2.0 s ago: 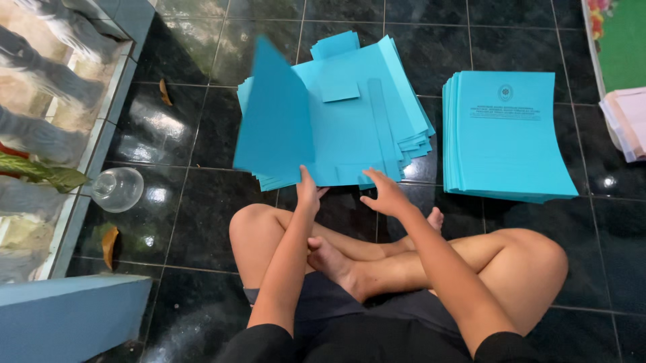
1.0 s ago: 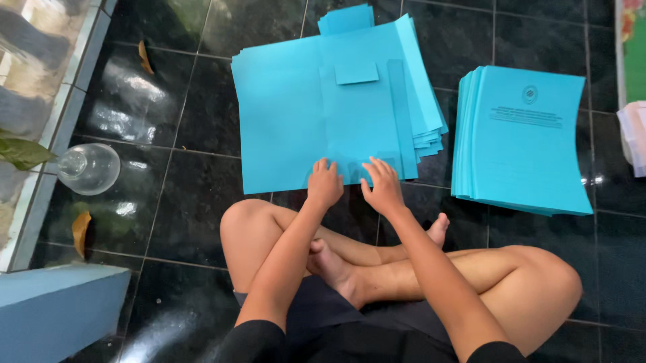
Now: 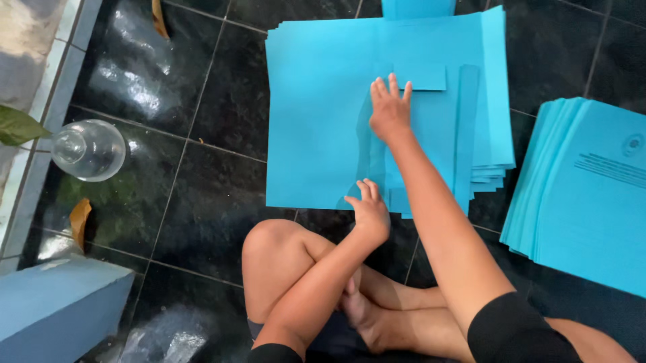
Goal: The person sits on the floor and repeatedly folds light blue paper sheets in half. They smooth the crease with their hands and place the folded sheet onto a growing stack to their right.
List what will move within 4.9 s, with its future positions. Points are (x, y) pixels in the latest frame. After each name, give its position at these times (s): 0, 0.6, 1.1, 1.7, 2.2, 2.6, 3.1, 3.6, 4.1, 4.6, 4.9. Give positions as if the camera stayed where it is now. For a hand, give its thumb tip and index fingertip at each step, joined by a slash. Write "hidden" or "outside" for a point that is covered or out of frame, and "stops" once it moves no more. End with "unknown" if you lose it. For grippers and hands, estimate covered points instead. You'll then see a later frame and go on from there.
light blue paper folder: (367, 133) (369, 133) (371, 136) (373, 145) (377, 145) (362, 124) (386, 128) (396, 137) (393, 127) (407, 123) (408, 120)
left hand: (375, 204)/(371, 190) (377, 203)/(372, 189) (389, 229)/(373, 186) (401, 249)/(407, 216) (395, 243)/(403, 215) (382, 219)/(366, 196) (383, 211)/(353, 187) (385, 235)/(385, 187) (376, 234)/(380, 183) (384, 231)/(389, 199) (382, 215)/(367, 186)
right hand: (382, 109)/(374, 86) (391, 134)/(371, 108) (419, 198)/(403, 183) (423, 234)/(409, 215) (463, 232)/(465, 212) (435, 225)/(444, 209) (401, 242)/(400, 231) (392, 252)/(382, 242) (463, 212)/(466, 196) (384, 238)/(384, 212) (394, 236)/(407, 206)

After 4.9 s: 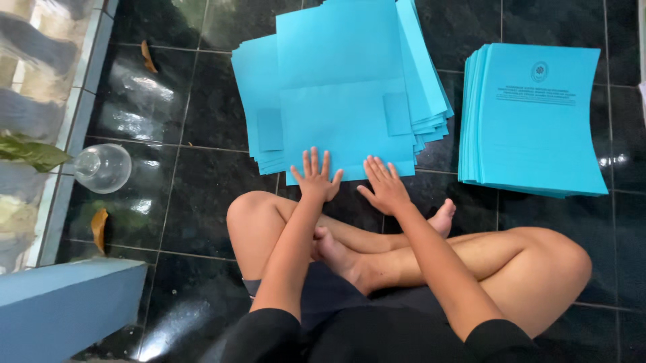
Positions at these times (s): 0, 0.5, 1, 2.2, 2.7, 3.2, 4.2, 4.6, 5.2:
light blue paper folder: (343, 89) (343, 92) (342, 90) (345, 91) (347, 95) (347, 96) (345, 102) (346, 99) (355, 98)
left hand: (343, 172)/(327, 153) (347, 176)/(331, 153) (347, 176)/(323, 154) (331, 180)/(327, 142) (333, 182)/(354, 177) (340, 183)/(351, 182) (359, 197)/(352, 173) (362, 199)/(353, 173) (353, 184)/(338, 167)
right hand: (358, 188)/(364, 162) (368, 178)/(380, 151) (379, 171)/(394, 149) (366, 176)/(363, 171) (370, 167)/(369, 162) (349, 186)/(352, 164) (348, 179)/(357, 160) (363, 171)/(373, 149) (354, 177)/(363, 161)

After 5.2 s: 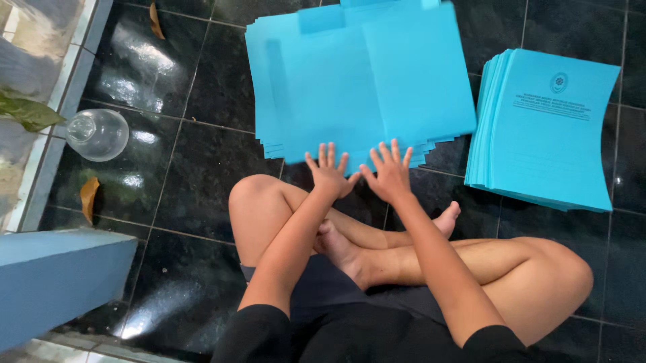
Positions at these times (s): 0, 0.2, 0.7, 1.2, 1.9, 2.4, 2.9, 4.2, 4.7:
light blue paper folder: (370, 86) (368, 100) (370, 102) (363, 111) (353, 120) (367, 107) (357, 104) (351, 38) (358, 56)
left hand: (360, 175)/(345, 156) (342, 159)/(309, 147) (354, 162)/(336, 141) (368, 188)/(367, 154) (353, 173)/(343, 139) (358, 171)/(350, 144) (368, 179)/(353, 144) (362, 142)/(343, 112) (359, 145)/(346, 121)
right hand: (361, 167)/(371, 152) (346, 176)/(349, 159) (369, 167)/(399, 148) (377, 158)/(392, 138) (350, 172)/(362, 158) (356, 171)/(376, 154) (375, 159)/(383, 143) (362, 119)/(374, 94) (395, 154)/(396, 134)

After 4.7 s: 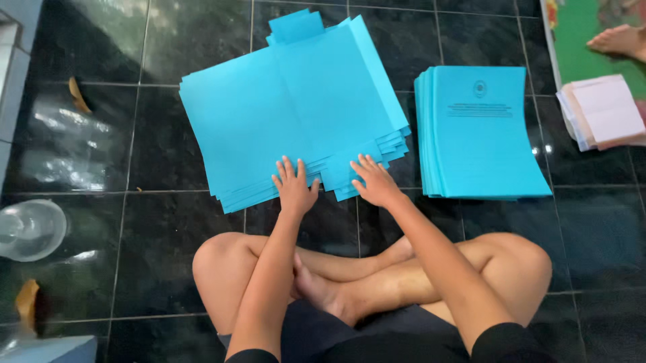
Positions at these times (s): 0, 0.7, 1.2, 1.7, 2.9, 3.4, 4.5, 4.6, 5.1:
light blue paper folder: (294, 109) (251, 78) stops
light blue paper folder: (487, 131) (453, 136) (325, 162) (333, 143) (305, 150) stops
left hand: (317, 182)/(300, 161) (326, 195)/(322, 188) (306, 198)/(286, 179) (328, 189)/(307, 165) (336, 198)/(345, 226) (319, 196)/(304, 167) (323, 191)/(297, 165) (323, 192)/(298, 165) (326, 198)/(300, 167)
right hand: (353, 183)/(350, 163) (403, 181)/(413, 158) (371, 184)/(387, 166) (378, 171)/(395, 160) (327, 195)/(318, 191) (325, 191)/(328, 175) (274, 126)/(279, 100) (275, 122)/(284, 95) (313, 149)/(310, 127)

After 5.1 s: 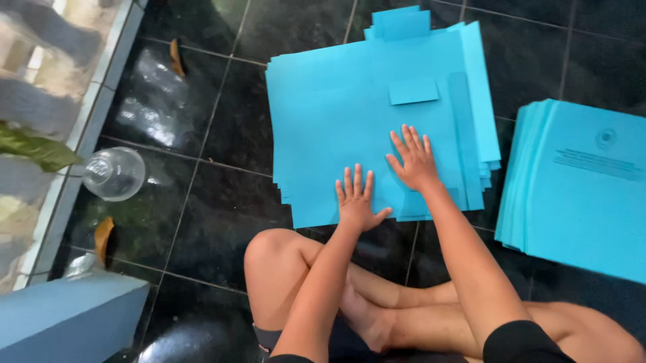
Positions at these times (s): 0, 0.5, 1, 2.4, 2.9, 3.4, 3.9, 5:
light blue paper folder: (378, 151) (381, 153) (384, 155) (337, 145) (337, 148) (335, 148) (334, 140) (340, 148)
left hand: (390, 213)/(370, 173) (392, 215)/(371, 174) (422, 247)/(426, 212) (393, 216)/(389, 191) (389, 224)/(389, 193) (410, 233)/(416, 209) (416, 228)/(417, 196) (399, 219)/(406, 188)
right hand: (388, 157)/(391, 133) (412, 211)/(426, 182) (425, 216)/(443, 194) (367, 244)/(373, 216) (406, 222)/(424, 204) (411, 204)/(421, 200) (396, 168)/(412, 146) (393, 213)/(413, 190)

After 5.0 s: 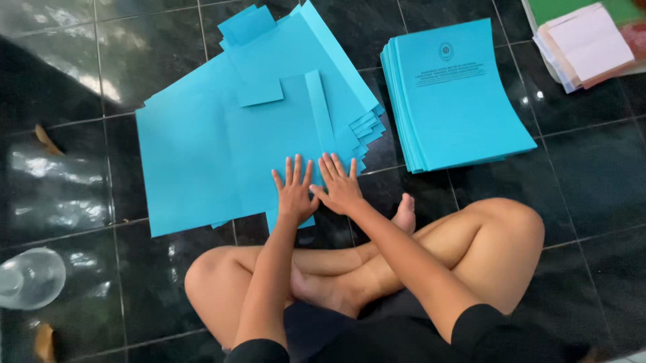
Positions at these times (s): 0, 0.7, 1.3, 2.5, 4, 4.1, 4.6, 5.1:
light blue paper folder: (235, 153) (272, 152) (269, 148) (261, 149) (268, 156) (268, 157) (265, 150) (256, 133)
left hand: (320, 191)/(312, 162) (312, 200)/(297, 175) (316, 199)/(297, 174) (319, 202)/(294, 170) (316, 214)/(295, 176) (314, 217)/(293, 179) (307, 212)/(286, 181) (296, 193)/(275, 169)
right hand: (310, 188)/(319, 160) (310, 189)/(321, 160) (319, 136)/(339, 114) (278, 100)/(285, 75) (337, 183)/(356, 153) (340, 184)/(364, 156) (367, 154)/(373, 141) (360, 127)/(370, 122)

